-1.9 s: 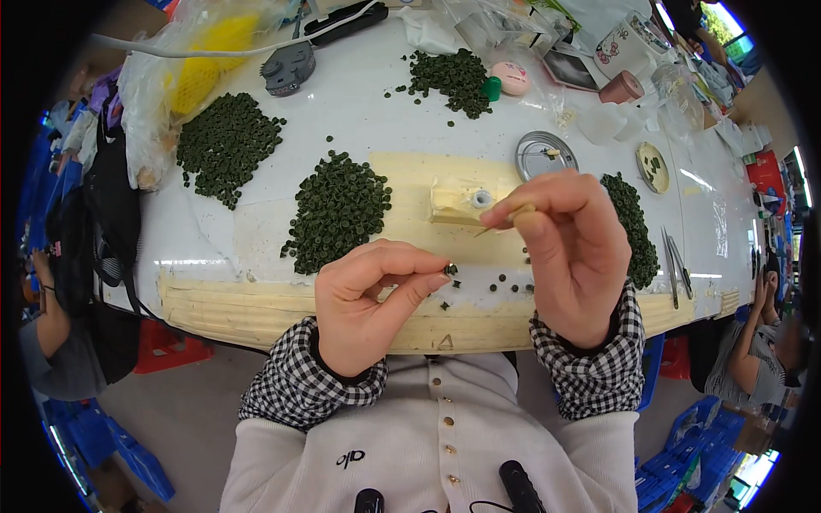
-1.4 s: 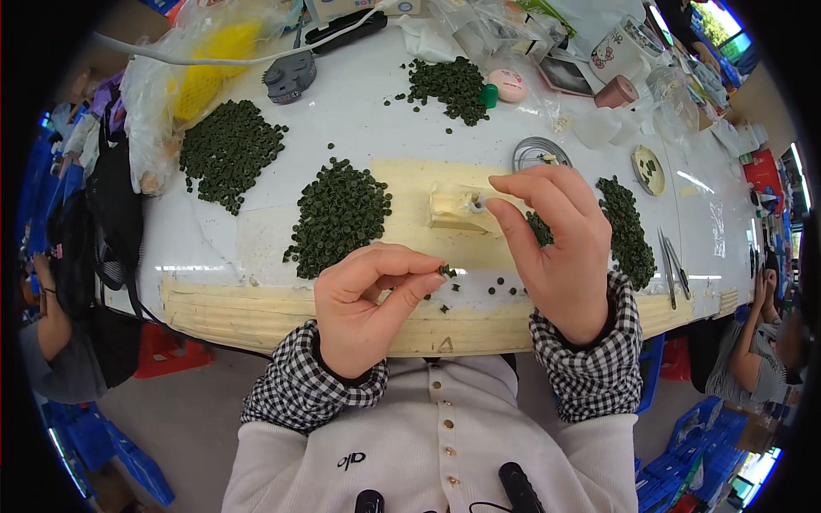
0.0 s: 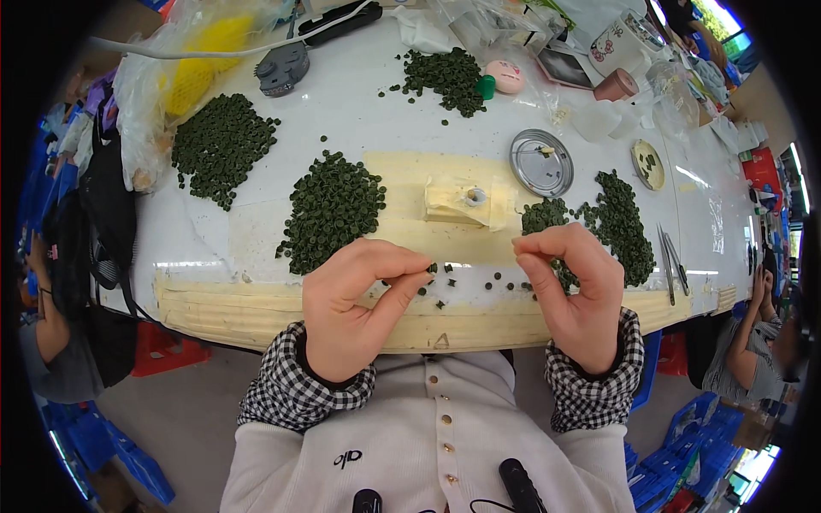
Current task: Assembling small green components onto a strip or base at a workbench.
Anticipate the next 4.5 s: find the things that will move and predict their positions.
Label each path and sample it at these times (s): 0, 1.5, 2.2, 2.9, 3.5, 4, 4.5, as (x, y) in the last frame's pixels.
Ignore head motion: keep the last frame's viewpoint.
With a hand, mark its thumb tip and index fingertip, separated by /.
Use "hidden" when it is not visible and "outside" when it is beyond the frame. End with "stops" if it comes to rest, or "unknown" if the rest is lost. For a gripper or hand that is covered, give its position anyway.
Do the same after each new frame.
small green base piece: hidden (362, 236) (373, 233) (377, 228) (419, 269) (448, 274) (450, 276)
small green round cap: (488, 286) (478, 281) (468, 285) (472, 285) (482, 286) (467, 272) (455, 270)
left hand: (414, 279)/(420, 266) (350, 246)/(348, 238) (362, 241)/(362, 232) (362, 236)/(364, 228) (398, 276)/(402, 260) (435, 287)/(448, 260) (437, 291)/(440, 269)
right hand: (521, 262)/(522, 246) (487, 288)/(494, 277) (479, 292)/(485, 283) (482, 290)/(487, 279) (481, 296)/(486, 278) (466, 287)/(467, 267) (455, 281)/(460, 265)

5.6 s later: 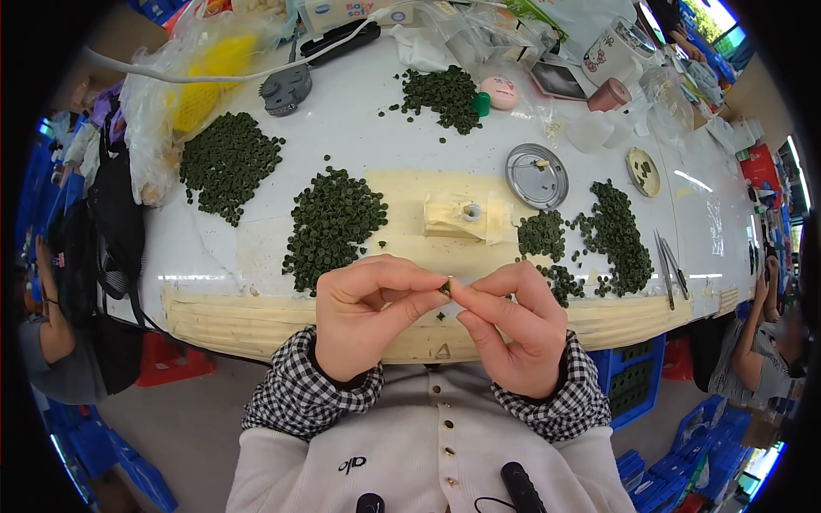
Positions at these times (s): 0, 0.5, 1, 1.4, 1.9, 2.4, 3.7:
thin glue applicator stick: (472, 208) (472, 208) (472, 208) (469, 204) (470, 264) (464, 265) (475, 207)
right hand: (459, 315)/(456, 283) (460, 314)/(453, 282) (470, 305)/(467, 265) (479, 216)/(484, 194) (472, 259)/(479, 245) (470, 262)/(470, 254) (468, 310)/(450, 276)

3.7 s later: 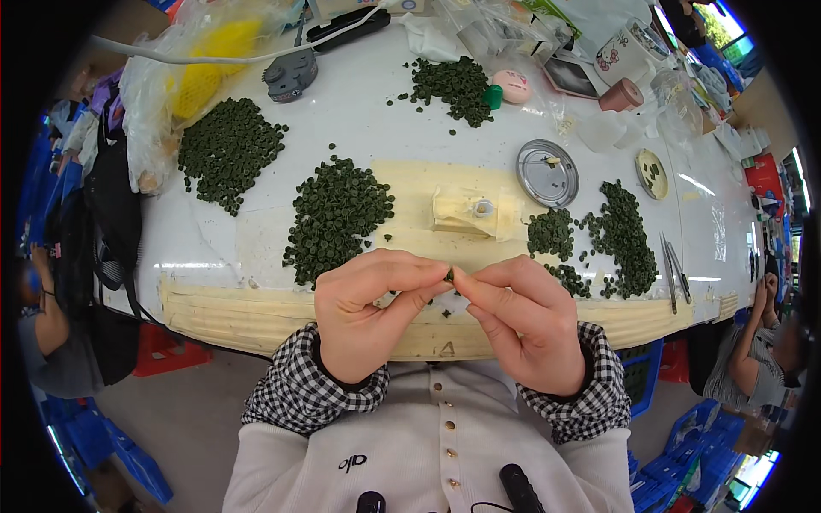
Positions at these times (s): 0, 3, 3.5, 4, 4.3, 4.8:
small green base piece: hidden (379, 237) (379, 237) (375, 247) (379, 253) (401, 275)
small green round cap: (501, 292) (501, 292) (501, 292) (501, 292) (501, 292) (482, 286)
left hand: (432, 287)/(442, 270) (366, 247)/(369, 241) (365, 245)/(368, 239) (364, 255)/(365, 248) (368, 264)/(367, 253) (390, 286)/(391, 267)

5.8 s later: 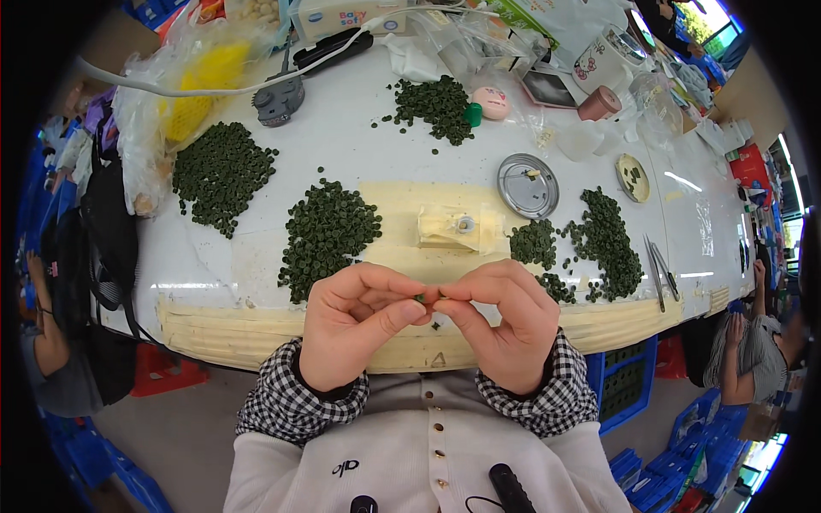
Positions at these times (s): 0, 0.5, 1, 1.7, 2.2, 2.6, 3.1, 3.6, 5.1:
thin glue applicator stick: (466, 221) (466, 221) (466, 221) (466, 221) (466, 221) (466, 221) (466, 221) (466, 221) (440, 288)
small green round cap: (440, 292) (441, 287) (433, 291) (423, 295) (421, 289) (420, 289) (420, 284) (420, 285) (426, 289)
right hand: (448, 297)/(449, 285) (451, 294)/(453, 283) (444, 300)/(449, 287) (439, 305)/(441, 287) (440, 314)/(428, 281) (440, 316)/(424, 283) (438, 317)/(422, 284) (437, 318)/(423, 285) (444, 291)/(448, 273)

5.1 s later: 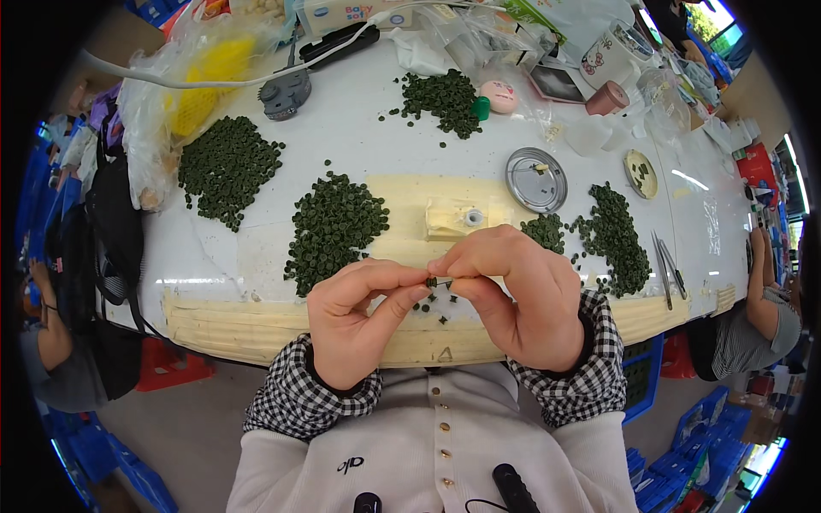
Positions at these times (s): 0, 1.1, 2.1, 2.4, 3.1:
thin glue applicator stick: (448, 281) (479, 207) stops
small green base piece: (430, 282) (416, 273) (427, 282) stops
small green round cap: (434, 282) (420, 273) (429, 281) stops
left hand: (418, 292)/(420, 276) (404, 287)/(406, 266) (415, 292)/(420, 274) (416, 294)/(421, 276) unknown
right hand: (451, 284)/(456, 266) (460, 303)/(442, 264) (459, 314)/(434, 280) stops

